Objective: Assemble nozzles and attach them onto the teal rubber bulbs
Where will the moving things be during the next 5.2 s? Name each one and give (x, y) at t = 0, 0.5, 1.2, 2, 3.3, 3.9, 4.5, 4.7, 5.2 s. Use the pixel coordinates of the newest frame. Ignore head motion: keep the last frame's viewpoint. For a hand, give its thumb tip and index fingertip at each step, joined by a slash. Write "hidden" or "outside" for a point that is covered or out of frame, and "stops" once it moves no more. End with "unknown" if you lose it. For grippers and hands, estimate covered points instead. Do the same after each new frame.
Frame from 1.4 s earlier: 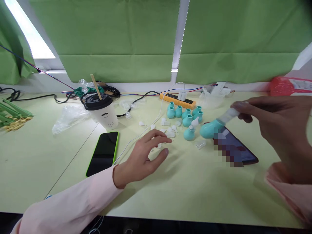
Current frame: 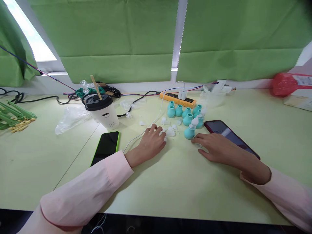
clear plastic nozzle body: (198, 144) (194, 149) (188, 155) (189, 151) (184, 163) (186, 163) (187, 162) (187, 163) (186, 153)
left hand: (165, 141)/(164, 137) (165, 140)/(164, 136) (173, 139)/(177, 137) (181, 162)/(180, 159) (182, 166)/(182, 163) (178, 166)/(182, 160) (175, 167)/(187, 155) (178, 171)/(188, 158) (164, 140)/(164, 129)
right hand: (200, 147)/(194, 146) (190, 152)/(184, 149) (189, 150)/(182, 144) (190, 146)/(185, 139) (182, 157)/(184, 163) (183, 157)/(186, 162) (183, 156)/(186, 160) (183, 156)/(186, 161) (187, 153)/(185, 150)

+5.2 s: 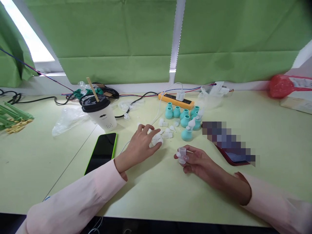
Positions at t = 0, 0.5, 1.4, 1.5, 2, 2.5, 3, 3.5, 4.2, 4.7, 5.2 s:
teal rubber bulb: (170, 107) (170, 107) (170, 107) (170, 108) (164, 155) (166, 165) (166, 171) (167, 172) (167, 171) (172, 180) (169, 177)
clear plastic nozzle body: (182, 156) (186, 162) (189, 157) (188, 158) (192, 154) (185, 168) (180, 174) (181, 173) (186, 170) (188, 181) (187, 177)
left hand: (160, 143)/(161, 131) (174, 135)/(176, 128) (171, 113)/(169, 111) (171, 111)/(168, 109) (170, 143)/(171, 144) (171, 155)/(170, 167) (169, 157)/(172, 171) (171, 159)/(170, 172) (182, 179)/(178, 174) (188, 191)/(190, 180) (186, 187)/(183, 175)
right hand: (182, 156)/(181, 153) (185, 162)/(180, 162) (186, 161)/(181, 155) (187, 160)/(181, 156) (188, 156)/(186, 162) (179, 171)/(186, 174) (176, 178)/(182, 176) (176, 177)/(187, 185) (196, 174)/(181, 150) (181, 162)/(164, 164) (183, 162)/(167, 157)

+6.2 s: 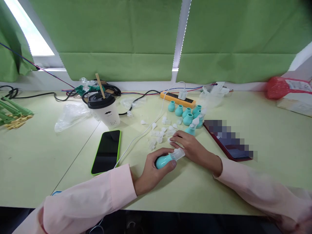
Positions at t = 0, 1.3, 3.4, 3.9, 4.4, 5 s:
teal rubber bulb: (164, 161) (170, 169) hidden (212, 112) (207, 113) (207, 113)
clear plastic nozzle body: (178, 154) (184, 165) hidden (218, 103) (210, 106) (210, 106)
white nozzle tip: hidden (192, 165) hidden (224, 98) hidden hidden
left hand: (178, 162)/(177, 153) (185, 172)/(184, 162) (182, 177)/(185, 152) (177, 166)/(185, 161) (172, 162)/(176, 159) (168, 154)/(168, 137)
right hand: (172, 143)/(170, 144) (198, 167)/(195, 168) unknown

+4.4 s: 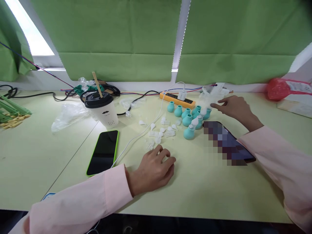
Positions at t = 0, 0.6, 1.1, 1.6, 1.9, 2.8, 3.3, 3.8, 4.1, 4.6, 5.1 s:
clear plastic nozzle body: (170, 133) hidden hidden (185, 160) (185, 160) (183, 160) (182, 160) (184, 156) (186, 158) (185, 160) (183, 159)
small white valve piece: hidden hidden hidden hidden hidden hidden (170, 156) (171, 157) (179, 159) stops
phone in green case: (104, 153) (104, 153) (104, 153) (105, 147) (106, 144) (120, 141) stops
left hand: (171, 164)/(174, 161) (166, 155)/(166, 138) (131, 150)/(124, 126) (105, 162)/(102, 143) (107, 160)/(107, 139) (145, 142)/(147, 142) (168, 156)/(169, 156) (173, 162)/(176, 157) (180, 164)/(180, 158) (179, 167)/(180, 162) (178, 165)/(180, 162)
right hand: (213, 104)/(220, 104) (179, 143)/(165, 133) (177, 143)/(169, 138) (187, 164)/(175, 159) (185, 167)/(175, 162) (179, 172)/(169, 168) (183, 155)/(177, 149) (184, 161)/(182, 154) (186, 168)/(186, 158) (187, 173)/(186, 159) (184, 168)/(183, 158)

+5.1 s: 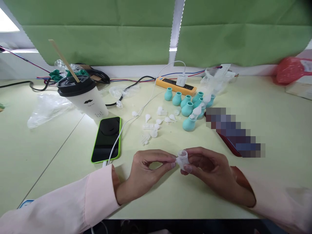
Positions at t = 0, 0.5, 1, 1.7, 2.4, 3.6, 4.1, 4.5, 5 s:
clear plastic nozzle body: (183, 159) (181, 161) (179, 165) (183, 167) (184, 163) (185, 161) (184, 164) (185, 155) (186, 158)
left hand: (176, 166)/(179, 162) (175, 166)/(176, 162) (173, 168)/(180, 164) (171, 172)/(174, 166) (171, 171)/(178, 160) (160, 137)/(166, 124) (154, 129)/(160, 126) (157, 131)/(162, 128) (178, 98)/(184, 85)
right hand: (183, 168)/(181, 156) (181, 166)/(177, 157) (181, 164)/(172, 162) (183, 161)/(182, 173) (182, 157)/(182, 168) (183, 155)/(182, 163) (184, 161)/(182, 162) (185, 156)/(184, 155) (186, 160)/(184, 157)

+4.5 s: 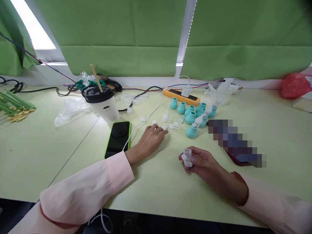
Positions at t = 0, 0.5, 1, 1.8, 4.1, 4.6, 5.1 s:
teal rubber bulb: (181, 109) (181, 109) (182, 92) (169, 163) (164, 152) (164, 156) (164, 157)
clear plastic nozzle body: (187, 157) (188, 160) (190, 157) (185, 164) hidden (202, 167) (179, 156)
left hand: (163, 136)/(167, 133) (183, 107)/(188, 96) (186, 94)/(184, 90) (183, 175)/(183, 161) (175, 154)/(171, 152) (173, 160)/(170, 152) (171, 161)/(172, 153)
right hand: (187, 158)/(186, 157) (187, 161)/(186, 159) (191, 156)/(189, 157) (186, 170)/(183, 161) unknown

